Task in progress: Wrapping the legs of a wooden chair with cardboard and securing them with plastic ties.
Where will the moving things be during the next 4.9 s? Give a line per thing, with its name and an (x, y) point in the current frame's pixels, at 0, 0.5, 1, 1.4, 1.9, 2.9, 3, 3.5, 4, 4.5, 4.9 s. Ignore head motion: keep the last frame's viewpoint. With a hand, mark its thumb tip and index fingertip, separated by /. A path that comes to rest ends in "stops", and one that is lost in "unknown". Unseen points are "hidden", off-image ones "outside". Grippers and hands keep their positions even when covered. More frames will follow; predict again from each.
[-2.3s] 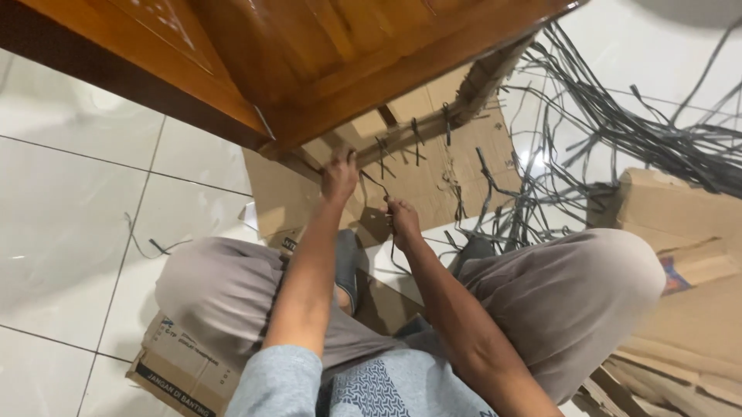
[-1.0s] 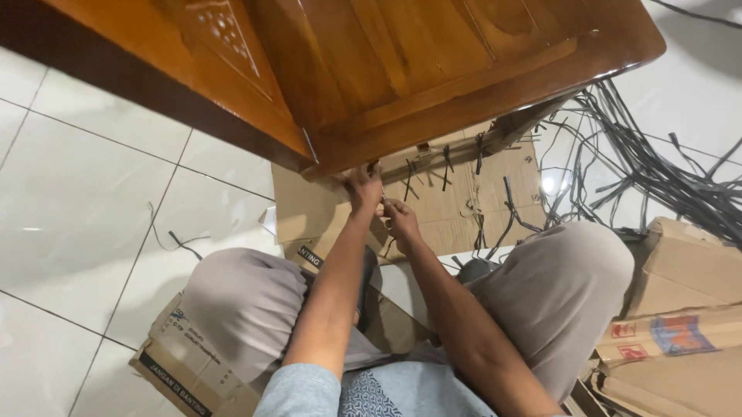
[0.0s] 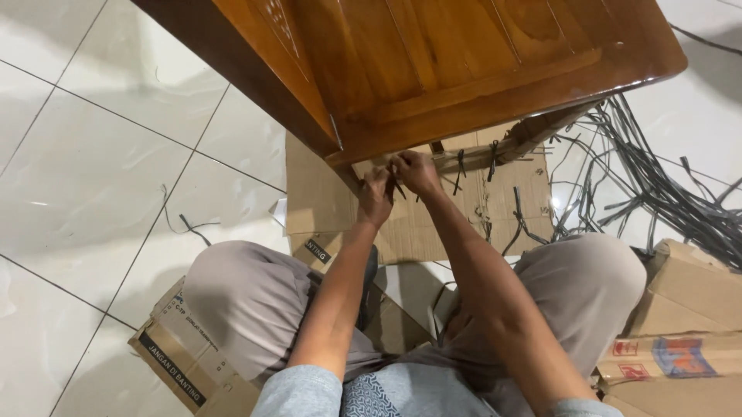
left hand: (389, 185)/(394, 167) (398, 178)/(393, 170) (395, 179)/(389, 170) (396, 178)/(391, 170) (392, 177)/(394, 175) (394, 179)/(397, 176) (394, 178)/(396, 174) (391, 174)/(394, 170) (390, 178)/(393, 178) (395, 188)/(389, 184) (404, 177)/(394, 178)
right hand: (393, 159)/(394, 162) (428, 156)/(413, 166) (397, 188)/(397, 187) (393, 193)/(394, 197) (395, 196)/(396, 196) (408, 184)/(408, 185) (407, 179)/(408, 181) (398, 182)/(397, 181) (399, 181)/(398, 189) (399, 179)/(399, 187) (403, 181)/(405, 188)

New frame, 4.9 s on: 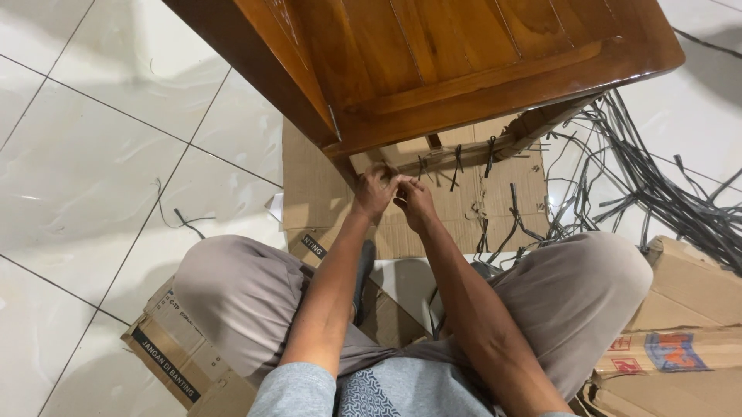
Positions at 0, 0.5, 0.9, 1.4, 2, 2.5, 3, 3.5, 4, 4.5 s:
black plastic tie: (397, 180) (391, 179) (389, 179) (389, 181) (387, 166) stops
left hand: (400, 176)/(390, 176) (389, 175)/(384, 167) (381, 163)/(376, 160) (382, 163)/(380, 158) (386, 167)/(385, 165) (385, 169)/(389, 165) stops
right hand: (399, 178)/(401, 185) (398, 179)/(399, 187) (393, 186)/(390, 190) (392, 190)/(391, 197) (393, 187)/(389, 179) (391, 181)/(390, 178) (394, 172)/(394, 172) stops

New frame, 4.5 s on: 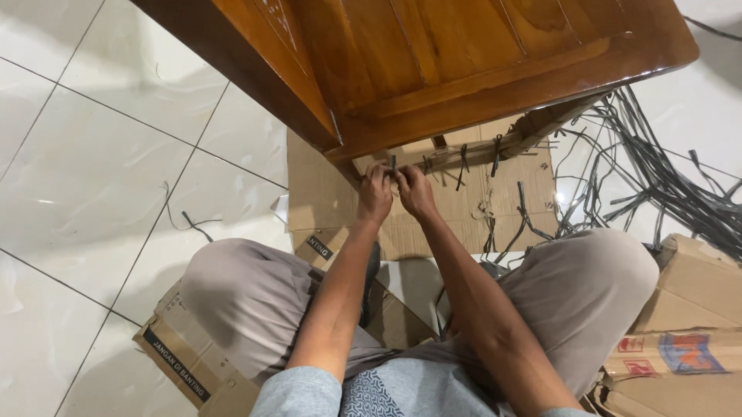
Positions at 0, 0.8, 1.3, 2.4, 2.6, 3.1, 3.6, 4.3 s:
black plastic tie: (393, 168) (399, 168) (391, 183) (389, 199) (391, 200) (369, 195) stops
thin black plastic tie: hidden hidden hidden hidden hidden hidden (477, 241) (496, 250)
left hand: (388, 176)/(391, 169) (393, 179)/(395, 175) (384, 172)/(384, 171) (380, 171)/(381, 169) (386, 171)/(379, 168) (402, 187)/(396, 160) (471, 239)/(475, 238) (491, 246)/(495, 246)
right hand: (398, 172)/(396, 173) (399, 174)/(399, 181) (396, 186)/(399, 192) (395, 210)/(396, 214) (400, 218)/(401, 221) (426, 229)/(426, 229) (478, 243)/(480, 241) (503, 254)/(506, 252)

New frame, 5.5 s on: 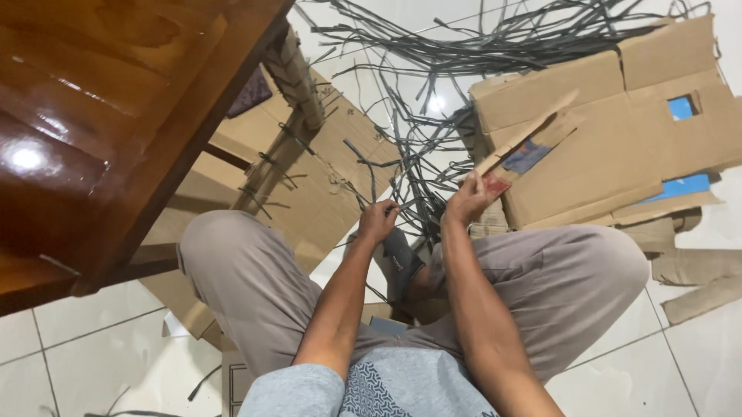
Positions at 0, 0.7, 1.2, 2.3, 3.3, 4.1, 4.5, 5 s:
varnished wooden chair: (104, 139) (104, 139) (104, 139) (104, 139) (97, 128) (70, 104) (76, 101) (90, 120)
folded cardboard strip with orange and blue logo: (524, 137) (316, 154) (195, 272) (64, 314) (86, 304) (81, 229) (102, 208) (157, 214)
left hand: (396, 211)/(398, 208) (308, 191)/(317, 190) (219, 239)/(245, 236) (99, 270)/(117, 256) (139, 244)/(105, 244) (142, 192)/(81, 182) (145, 177)/(102, 172) (190, 185)/(161, 183)
right hand: (470, 177)/(474, 174) (354, 198)/(352, 190) (292, 238)/(289, 233) (125, 271)/(125, 246) (122, 179)/(166, 116) (103, 62)/outside (116, 42)/outside (155, 48)/outside

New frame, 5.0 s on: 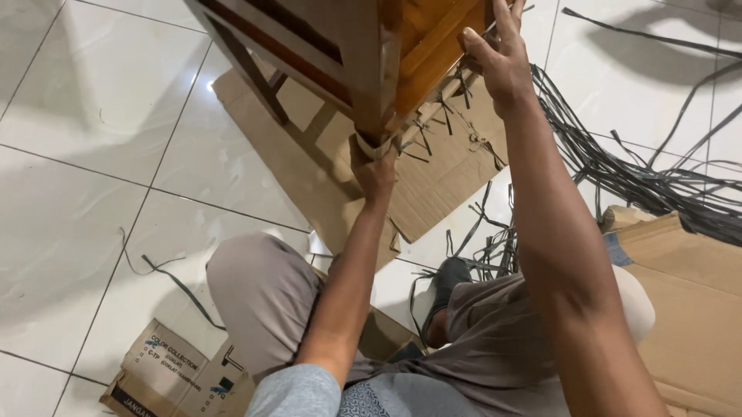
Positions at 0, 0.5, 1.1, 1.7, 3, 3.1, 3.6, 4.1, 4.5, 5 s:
folded cardboard strip with orange and blue logo: (372, 149) (390, 170) (395, 166) (392, 172) (392, 172) (392, 172) (392, 172) (392, 172) (392, 172) (399, 171)
thin black plastic tie: hidden hidden (450, 228) (433, 257) (461, 244) (463, 244) (471, 242) (474, 203) (456, 200) (488, 146)
left hand: (396, 142)/(377, 129) (411, 161)/(385, 150) (430, 165)/(367, 148) (427, 223)/(422, 221) (447, 234)/(444, 232) (448, 234)/(444, 232) (454, 229)/(450, 228) (471, 201)/(468, 202) (433, 184)/(436, 186) (426, 179)/(377, 169)
right hand: (466, 35)/outside (483, 58)/(506, 24) (456, 207)/(460, 207) (461, 240)/(463, 236) (508, 238)/(511, 237) (511, 244)/(513, 243) (512, 230)/(512, 225) (471, 209)/(478, 204) (478, 210)/(483, 218) (498, 175)/(496, 180)

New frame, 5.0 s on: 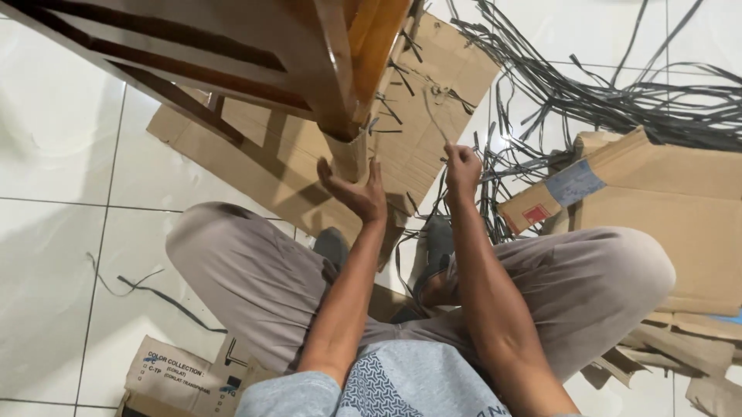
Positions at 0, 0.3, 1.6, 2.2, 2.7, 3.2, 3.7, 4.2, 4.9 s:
folded cardboard strip with orange and blue logo: (348, 156) (347, 140) (340, 156) (335, 154) (337, 151) stops
thin black plastic tie: (434, 116) (389, 112) (356, 146) (341, 155) (342, 155) (349, 159) (348, 159) (351, 158) (353, 156)
left hand: (376, 159)/(323, 158) (371, 123)/(329, 113) (315, 133)/(330, 128) (318, 139)/(320, 138) (336, 155)/(331, 155) (337, 161)/(339, 166) (348, 162)/(351, 169) (360, 170)/(362, 169) (356, 172)/(360, 161)
right hand: (449, 143)/(448, 149) (404, 130)/(405, 140) (347, 163)/(369, 162) (339, 159)/(351, 162) (352, 155)/(356, 133) (355, 162)/(353, 165) (350, 188)/(351, 189) (356, 158)/(357, 155) (360, 168)/(362, 166)

